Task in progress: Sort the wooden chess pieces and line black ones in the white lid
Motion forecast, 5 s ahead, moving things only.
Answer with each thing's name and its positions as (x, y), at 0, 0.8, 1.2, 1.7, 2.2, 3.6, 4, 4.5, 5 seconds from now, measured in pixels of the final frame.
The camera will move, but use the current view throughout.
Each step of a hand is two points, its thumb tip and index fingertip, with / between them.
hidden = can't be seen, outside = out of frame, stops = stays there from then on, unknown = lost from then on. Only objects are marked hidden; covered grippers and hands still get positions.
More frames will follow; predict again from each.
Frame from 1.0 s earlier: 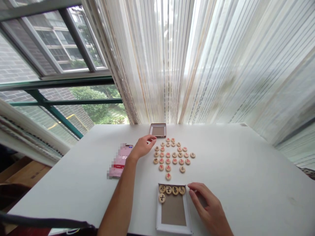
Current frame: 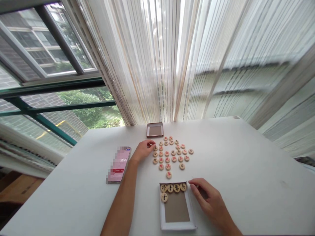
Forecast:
wooden chess piece with black elephant character: (155, 148) (154, 147) (154, 147) (149, 144) (152, 143) (191, 182) stops
left hand: (155, 145)/(156, 145) (155, 148)/(156, 146) (155, 148)/(156, 145) (154, 145)/(154, 143) (154, 146)/(154, 141) (171, 194)/(171, 178) (166, 209)/(164, 183) (169, 199)/(169, 182) (167, 197)/(171, 189)
right hand: (192, 186)/(189, 184) (192, 186)/(189, 186) (192, 186)/(189, 185) (192, 186)/(188, 185) (192, 187)/(189, 186) (194, 186)/(191, 180) (195, 185)/(193, 175) (193, 186)/(191, 178) (193, 187)/(191, 178)

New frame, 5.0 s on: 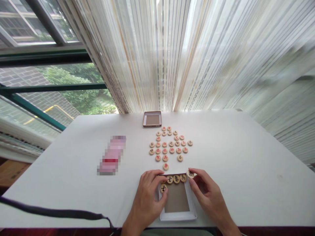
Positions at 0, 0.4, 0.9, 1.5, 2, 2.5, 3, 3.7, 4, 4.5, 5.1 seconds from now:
wooden chess piece with black elephant character: (190, 174) (192, 174) (185, 179) (170, 190) (173, 190) (169, 195) (164, 201) stops
left hand: (163, 189)/(167, 181) (164, 188)/(168, 182) (161, 187)/(161, 177) (170, 191)/(172, 185) (162, 193)/(166, 186) (158, 193)/(163, 183) (158, 193)/(162, 185) (158, 193)/(162, 186) (156, 193)/(163, 186) stops
right hand: (191, 180)/(190, 171) (192, 179)/(190, 170) (187, 185)/(185, 175) (176, 197)/(170, 187) (177, 194)/(174, 192) (171, 197)/(170, 194) (167, 198)/(165, 202) (169, 198)/(166, 200) (174, 206)/(167, 198) (172, 203)/(166, 201) (173, 204)/(164, 195)

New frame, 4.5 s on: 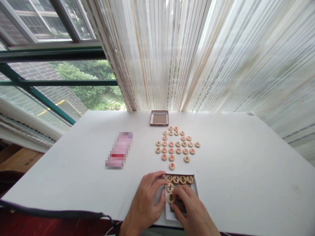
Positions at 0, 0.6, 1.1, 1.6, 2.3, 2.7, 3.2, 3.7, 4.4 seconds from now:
wooden chess piece with black horse character: (182, 133) (182, 133) (182, 133) (182, 133) (182, 133) (182, 133) (182, 133) (182, 133) (193, 129)
left hand: (162, 191)/(169, 184) (161, 191)/(169, 184) (161, 191)/(169, 184) (161, 191)/(169, 184) (160, 190)/(168, 183) (160, 189)/(168, 182) (159, 174)/(162, 166) (175, 134)/(179, 132) (170, 141)/(173, 142)
right hand: (178, 203)/(172, 200) (178, 203)/(170, 193) (177, 201)/(171, 199) (178, 203)/(173, 201) (181, 203)/(177, 203) (195, 172)/(194, 173) (201, 142)/(199, 142) (182, 131)/(183, 130) (191, 130)/(191, 129)

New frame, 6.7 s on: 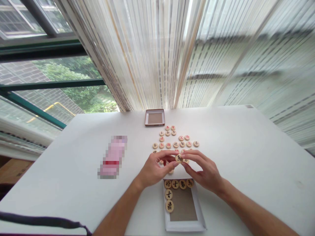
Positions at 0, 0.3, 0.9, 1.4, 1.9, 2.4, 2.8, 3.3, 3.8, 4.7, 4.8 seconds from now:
left hand: (178, 164)/(179, 154) (178, 163)/(179, 154) (179, 164)/(180, 155) (178, 164)/(180, 155) (178, 164)/(180, 155) (166, 152)/(167, 147) (166, 188)/(170, 184) (166, 201)/(171, 197) (165, 201)/(171, 194) (163, 197)/(170, 193) (164, 198)/(170, 194)

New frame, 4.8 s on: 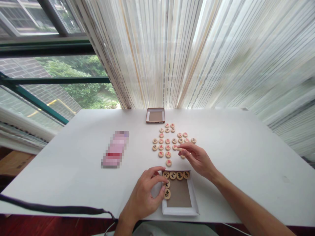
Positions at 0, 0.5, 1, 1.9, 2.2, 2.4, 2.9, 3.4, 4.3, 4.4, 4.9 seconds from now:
wooden chess piece with black horse character: (180, 150) (183, 159) (180, 191) (168, 206) stops
right hand: (182, 150)/(178, 148) (185, 161)/(182, 158) (185, 195)/(178, 188) (172, 205)/(170, 209) (172, 204)/(170, 209) (173, 203)/(172, 208) (173, 205)/(173, 208) (176, 194)/(173, 198) (178, 193)/(175, 196) (180, 191)/(177, 194) (189, 175)/(189, 174)

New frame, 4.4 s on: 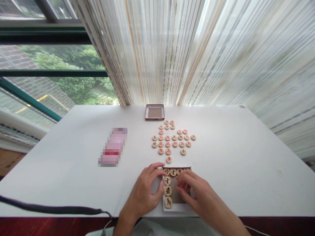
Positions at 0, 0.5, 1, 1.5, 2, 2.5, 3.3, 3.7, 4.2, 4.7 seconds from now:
left hand: (160, 182)/(166, 176) (160, 179)/(166, 175) (163, 158)/(166, 156) (161, 120)/(161, 120) (157, 125)/(158, 125) (156, 129)/(156, 131) (154, 131)/(155, 130) (160, 133)/(166, 126) (162, 133)/(168, 126) (167, 136)/(172, 130)
right hand: (181, 187)/(179, 191) (190, 172)/(190, 171) (193, 170)/(192, 167) (196, 170)/(193, 168) stops

